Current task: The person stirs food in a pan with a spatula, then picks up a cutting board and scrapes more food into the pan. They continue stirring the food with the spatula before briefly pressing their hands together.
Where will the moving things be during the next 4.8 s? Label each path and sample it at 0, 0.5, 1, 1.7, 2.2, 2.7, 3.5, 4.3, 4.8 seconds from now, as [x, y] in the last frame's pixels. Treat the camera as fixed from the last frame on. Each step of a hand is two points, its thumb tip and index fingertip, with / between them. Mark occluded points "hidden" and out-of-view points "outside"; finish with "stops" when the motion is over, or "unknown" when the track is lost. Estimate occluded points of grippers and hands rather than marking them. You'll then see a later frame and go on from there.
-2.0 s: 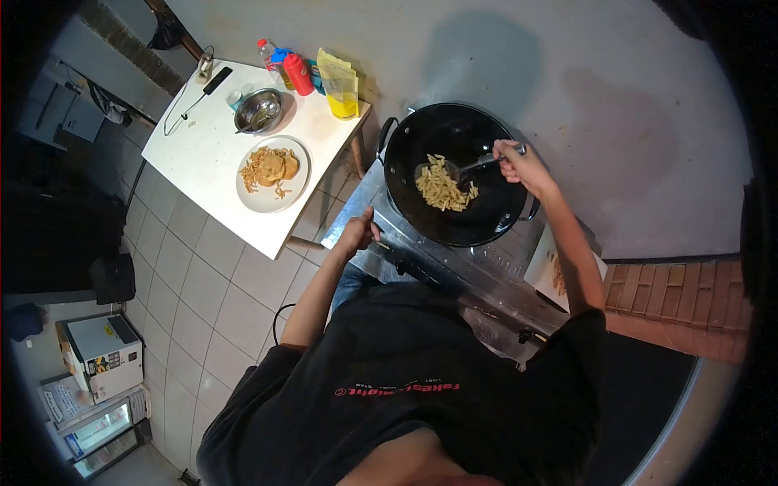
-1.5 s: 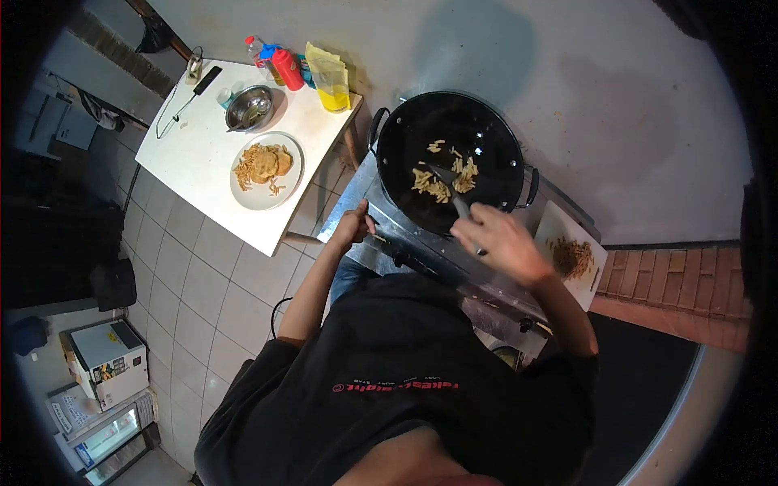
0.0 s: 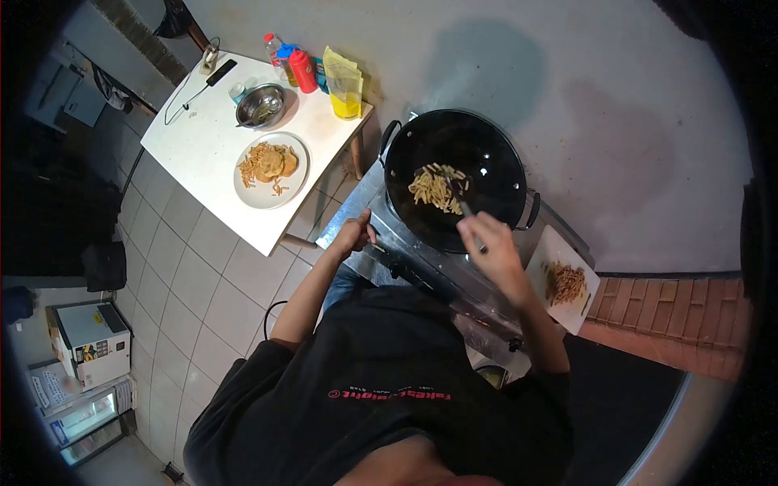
slotted metal spatula: [463, 205] [473, 219] [476, 189] [504, 178] [468, 216] [479, 227] [513, 167] [484, 194] [493, 172]
pile of pale yellow food strips: [438, 187] [444, 198] [449, 195] [453, 192] [455, 183] [449, 191] [451, 189] [456, 198] [445, 190]
right hand: [463, 229]/[466, 228] [480, 266]/[477, 259] [491, 230]/[480, 217] [507, 204]/[504, 192] [484, 253]/[474, 240] [496, 266]/[481, 245] [522, 150]/[524, 158] [492, 219]/[492, 214] [510, 156]/[508, 167]

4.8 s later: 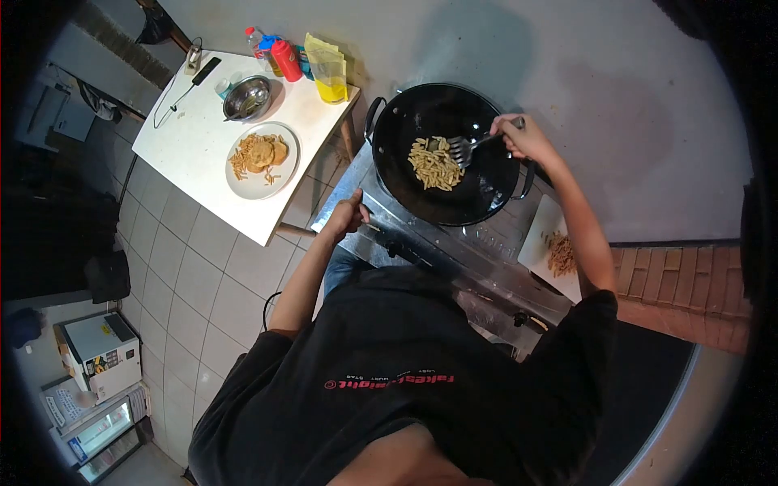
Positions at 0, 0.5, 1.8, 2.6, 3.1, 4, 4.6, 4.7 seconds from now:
slotted metal spatula: [483, 141] [460, 172] [487, 146] [450, 192] [436, 203] [443, 198] [436, 193] [438, 190]
pile of pale yellow food strips: [435, 163] [432, 167] [438, 161] [444, 157] [440, 155] [457, 161] [450, 155] [449, 153]
left hand: [358, 188]/[365, 220] [358, 188]/[365, 220] [358, 188]/[364, 220] [358, 185]/[363, 220] [356, 183]/[355, 208] [351, 178]/[352, 178] [361, 170]/[361, 165] [360, 170]/[361, 164]
right hand: [499, 123]/[497, 134] [468, 192]/[468, 190] [496, 124]/[501, 142] [435, 224]/[442, 225] [406, 247]/[413, 243] [424, 230]/[430, 226] [421, 222]/[426, 218] [424, 216]/[429, 213]

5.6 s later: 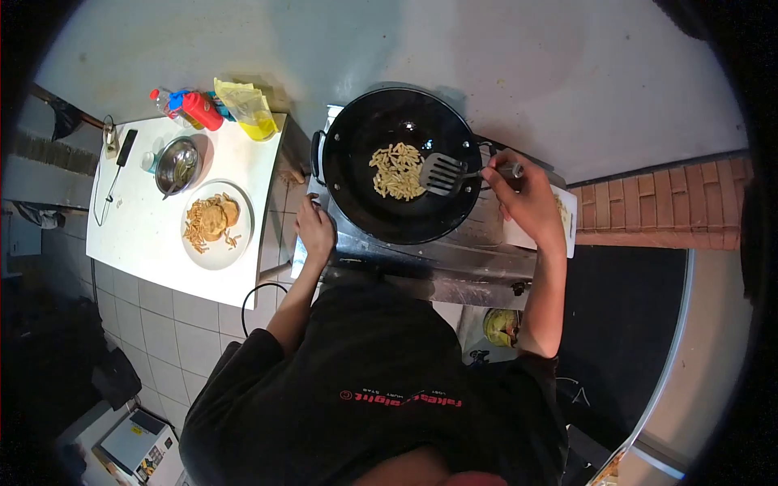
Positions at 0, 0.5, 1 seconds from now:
slotted metal spatula: [470, 175] [455, 186] [439, 171]
right hand: [487, 171]/[493, 177] [446, 159]/[473, 170] [439, 152]/[459, 167]

